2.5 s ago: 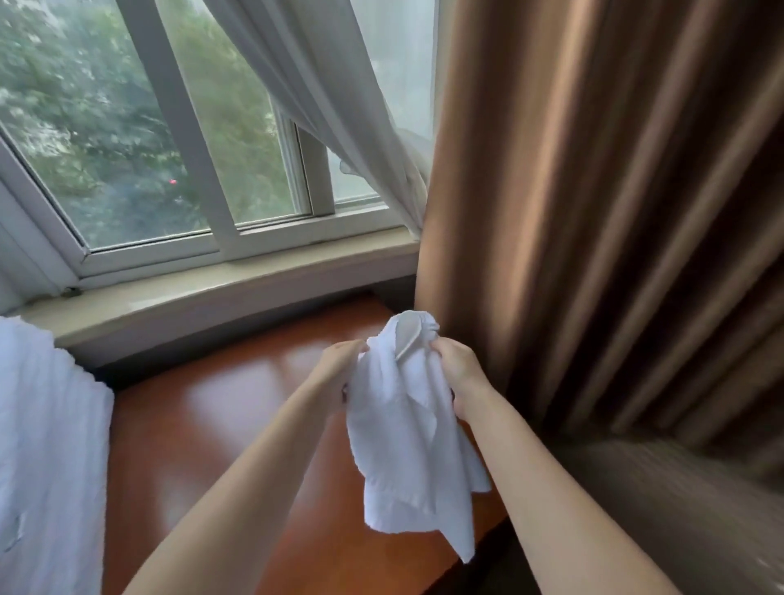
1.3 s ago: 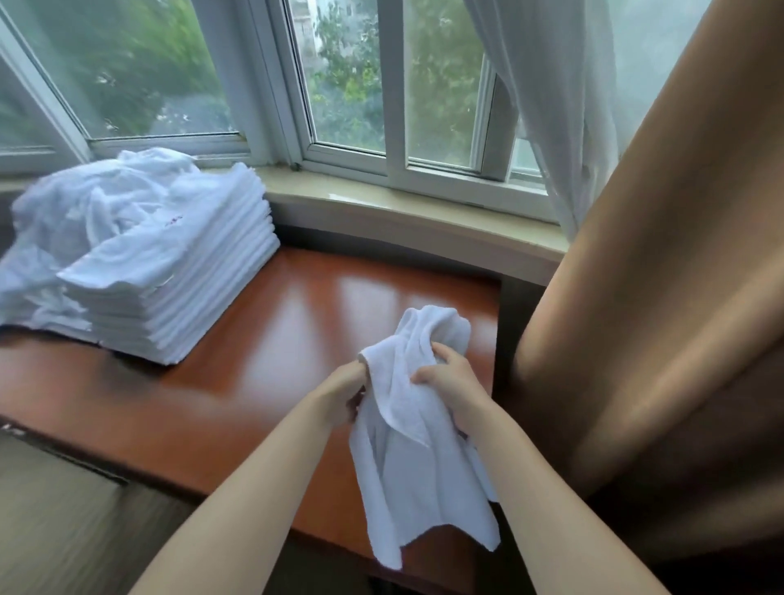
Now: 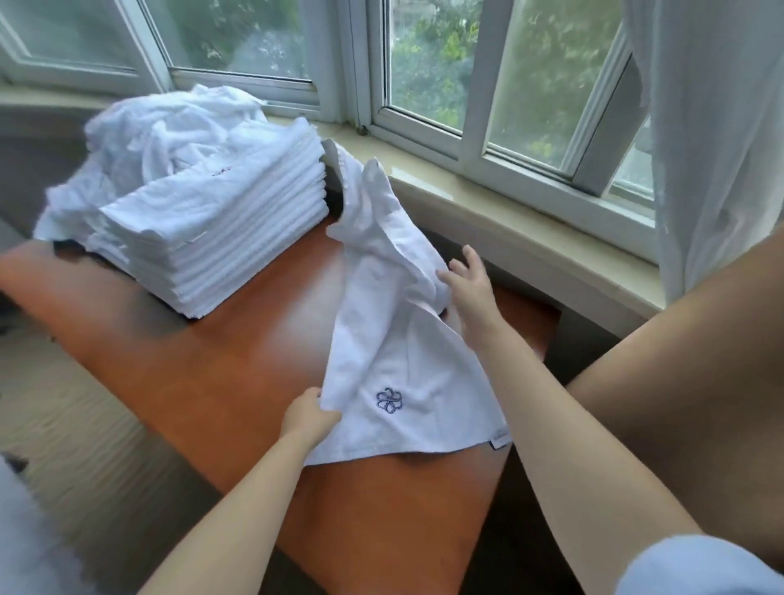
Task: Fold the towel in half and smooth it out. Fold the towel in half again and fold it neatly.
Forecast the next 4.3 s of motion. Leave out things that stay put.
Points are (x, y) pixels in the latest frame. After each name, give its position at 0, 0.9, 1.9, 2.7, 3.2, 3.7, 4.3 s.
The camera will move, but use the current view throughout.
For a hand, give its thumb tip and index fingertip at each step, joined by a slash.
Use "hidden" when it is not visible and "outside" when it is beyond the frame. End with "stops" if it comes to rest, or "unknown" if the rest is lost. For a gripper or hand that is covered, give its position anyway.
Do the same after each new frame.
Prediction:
white towel with blue flower: (390, 337) (385, 374) (395, 313) (389, 257) (385, 225) (418, 486) (416, 496)
left hand: (336, 414)/(326, 398) (321, 474)/(319, 443) (242, 230)/(219, 210) unknown
right hand: (436, 271)/(459, 249) (503, 445)/(494, 438) (539, 225)/(529, 157) unknown

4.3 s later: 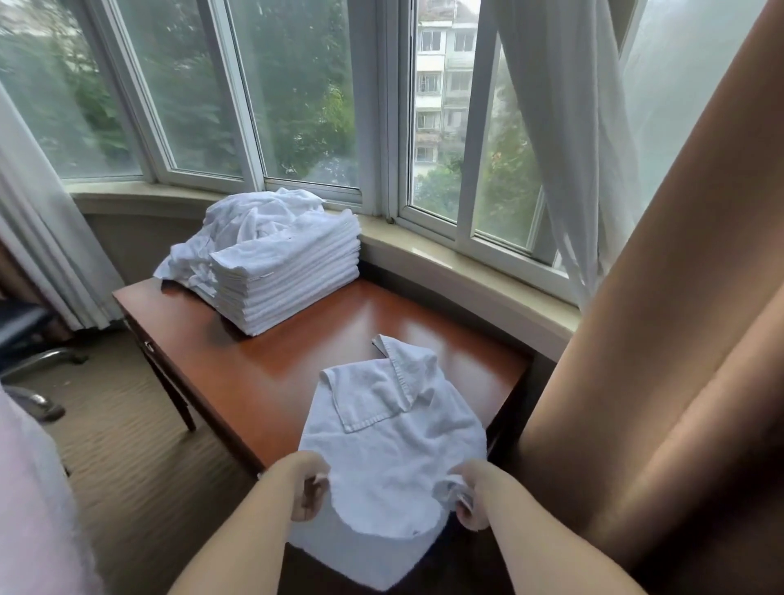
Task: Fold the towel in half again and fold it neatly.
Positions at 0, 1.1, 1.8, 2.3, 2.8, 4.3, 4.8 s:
white towel with blue flower: (390, 448) (392, 395) (402, 404) (385, 371) (391, 359) (394, 395) (367, 276)
left hand: (325, 480)/(327, 489) (264, 451)/(269, 445) (276, 448)/(282, 452) (306, 305)/(307, 308) (338, 351)/(338, 347) (272, 297)/(279, 299) (248, 260)/(250, 247)
right hand: (446, 485)/(453, 493) (478, 478)/(480, 474) (521, 443)/(521, 436) (474, 321)/(476, 318) (452, 368)/(460, 364) (517, 293)/(516, 300) (484, 260)/(490, 260)

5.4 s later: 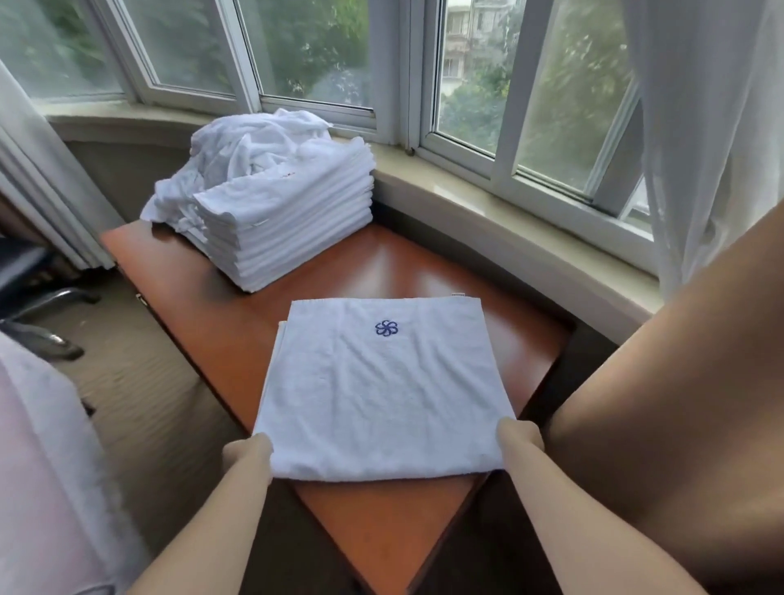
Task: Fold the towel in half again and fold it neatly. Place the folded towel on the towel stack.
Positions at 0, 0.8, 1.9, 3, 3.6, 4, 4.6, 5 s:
white towel with blue flower: (386, 390) (381, 389) (374, 401) (375, 397) (370, 334) (361, 255) (375, 314) (366, 236)
left hand: (270, 451)/(256, 457) (304, 317)/(289, 316) (282, 323)/(282, 326) (292, 321)/(281, 334) (252, 250)/(248, 262) (170, 173)/(188, 183) (210, 200)/(217, 208) (213, 167)/(212, 166)
right hand: (508, 422)/(515, 423) (472, 330)/(480, 332) (442, 317)/(440, 325) (457, 303)/(451, 306) (497, 260)/(486, 269) (538, 189)/(520, 196) (542, 193)/(540, 205) (522, 158)/(536, 156)

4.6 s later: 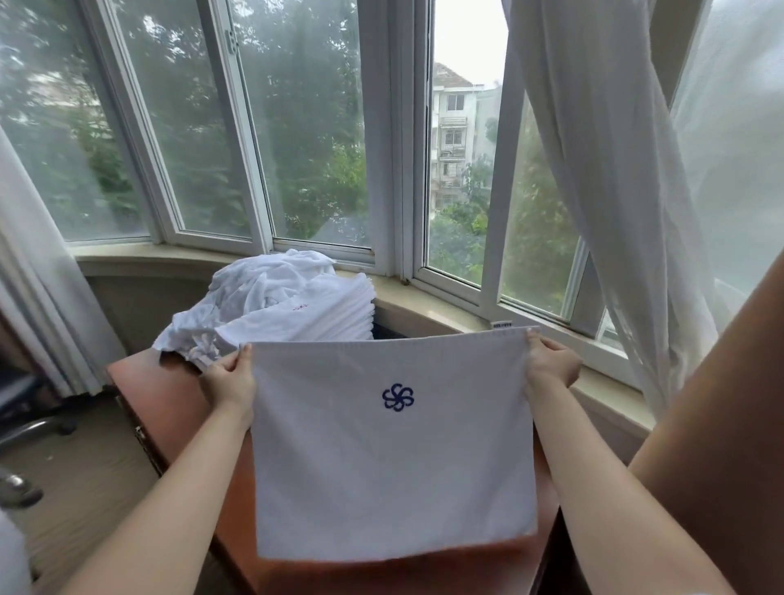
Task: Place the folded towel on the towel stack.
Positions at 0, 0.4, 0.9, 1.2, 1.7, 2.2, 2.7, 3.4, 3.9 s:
white towel with blue flower: (394, 444) (381, 367) (399, 474) (395, 499) (391, 475) (389, 482) (391, 483) (331, 531) (187, 427)
left hand: (247, 344)/(250, 349) (250, 313)/(247, 312) (254, 496)/(244, 497) (255, 518)/(247, 518) (290, 432)/(282, 429) (294, 442)/(289, 439) (311, 479)/(296, 494) (263, 466)/(277, 462) (147, 392)/(167, 374)
right hand: (530, 328)/(530, 336) (507, 299)/(519, 296) (550, 465)/(556, 454) (539, 493)/(548, 484) (503, 425)/(511, 421) (498, 437)/(507, 436) (464, 465)/(476, 475) (386, 451)/(372, 457) (231, 377)/(229, 375)

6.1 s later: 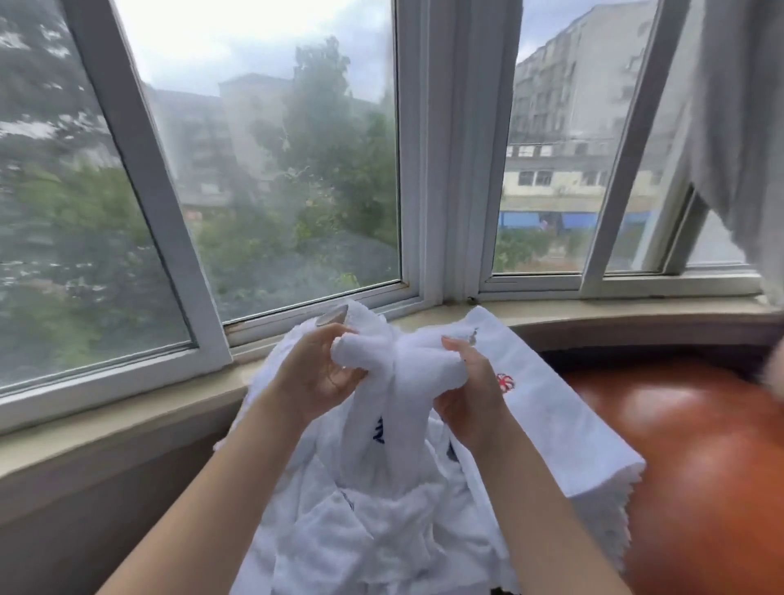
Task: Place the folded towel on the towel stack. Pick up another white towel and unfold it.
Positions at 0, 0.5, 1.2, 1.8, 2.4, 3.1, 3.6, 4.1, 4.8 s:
white towel with blue flower: (392, 393) (448, 338) (508, 364) (513, 397) stops
white towel with faint flower emblem: hidden hidden hidden hidden hidden hidden (372, 521) (286, 554) (270, 524)
left hand: (362, 337)/(366, 330) (432, 286)/(425, 290) (444, 310)/(432, 288) (437, 346)/(431, 326) (517, 413)/(506, 402) (511, 428)/(501, 397) (393, 416)/(411, 394) (290, 429)/(291, 434) (286, 407)/(302, 380)
right hand: (436, 339)/(410, 342) (494, 309)/(489, 307) (574, 390)/(583, 368) (579, 456)/(595, 450) (585, 474)/(612, 464) (560, 465)/(576, 440) (475, 444)/(477, 433) (350, 470)/(362, 453) (340, 439)/(329, 456)

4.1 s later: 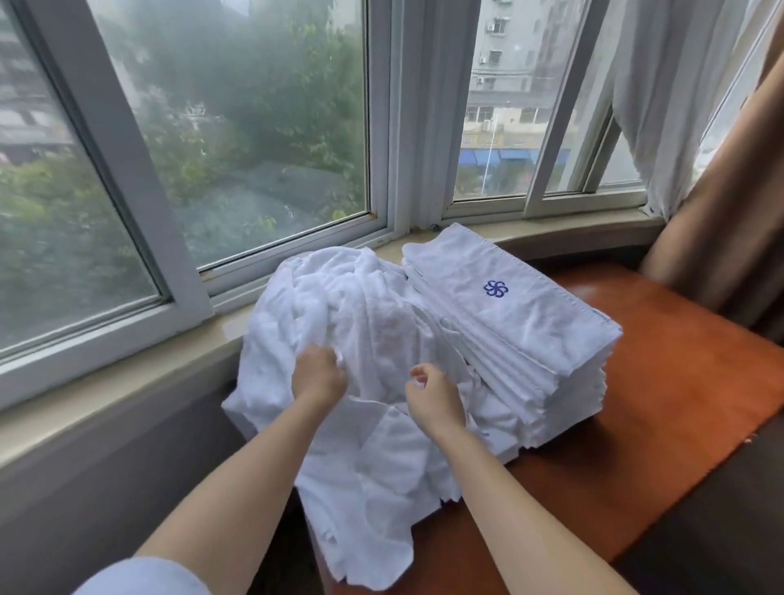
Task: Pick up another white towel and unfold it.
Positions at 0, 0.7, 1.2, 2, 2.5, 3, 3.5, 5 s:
white towel with faint flower emblem: (365, 466) (373, 436) (487, 474) (545, 411) (702, 393) (746, 336) outside (738, 306)
left hand: (334, 360)/(332, 366) (355, 332)/(365, 304) (437, 370)/(430, 368) (540, 390)/(546, 356) (735, 340)/(739, 319) (769, 279)/(769, 266) outside (696, 262)/(672, 281)
right hand: (412, 381)/(412, 367) (438, 345)/(433, 361) (534, 352)/(537, 350) (587, 313)/(601, 314) (760, 293)/(769, 287) outside outside (708, 260)/(717, 256)

